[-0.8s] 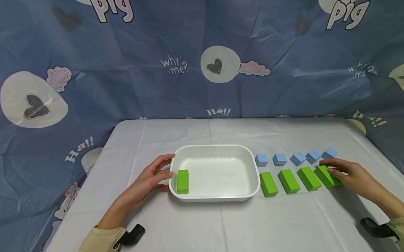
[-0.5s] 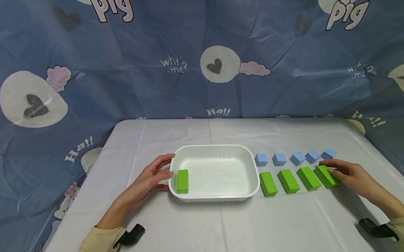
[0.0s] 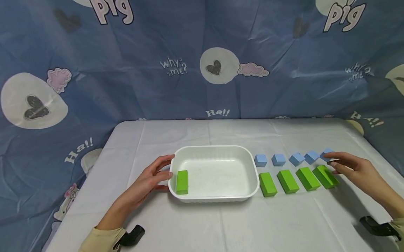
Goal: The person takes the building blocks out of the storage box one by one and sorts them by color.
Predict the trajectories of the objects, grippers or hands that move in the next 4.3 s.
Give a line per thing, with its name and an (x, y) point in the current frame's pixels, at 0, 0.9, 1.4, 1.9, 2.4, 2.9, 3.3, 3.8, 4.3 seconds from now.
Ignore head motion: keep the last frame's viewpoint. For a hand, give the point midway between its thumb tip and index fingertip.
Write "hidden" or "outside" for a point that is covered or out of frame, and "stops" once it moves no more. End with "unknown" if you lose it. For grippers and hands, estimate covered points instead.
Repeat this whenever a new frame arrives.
right hand: (323, 160) (299, 152) (281, 149) (260, 151) (237, 161) (215, 171) (199, 177) (187, 178) (182, 177)

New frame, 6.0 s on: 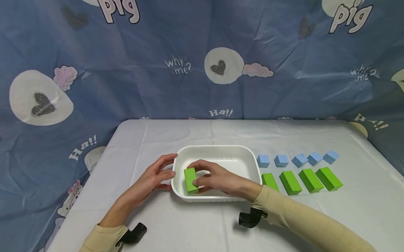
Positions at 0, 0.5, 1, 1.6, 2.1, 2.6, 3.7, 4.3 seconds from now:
green rectangular block: (191, 181) (199, 175) (211, 167) (225, 161) (243, 154) (258, 149) (305, 147) (326, 152)
right hand: (186, 177) (195, 170) (206, 163) (222, 155) (241, 149) (258, 144) (305, 140) (323, 145)

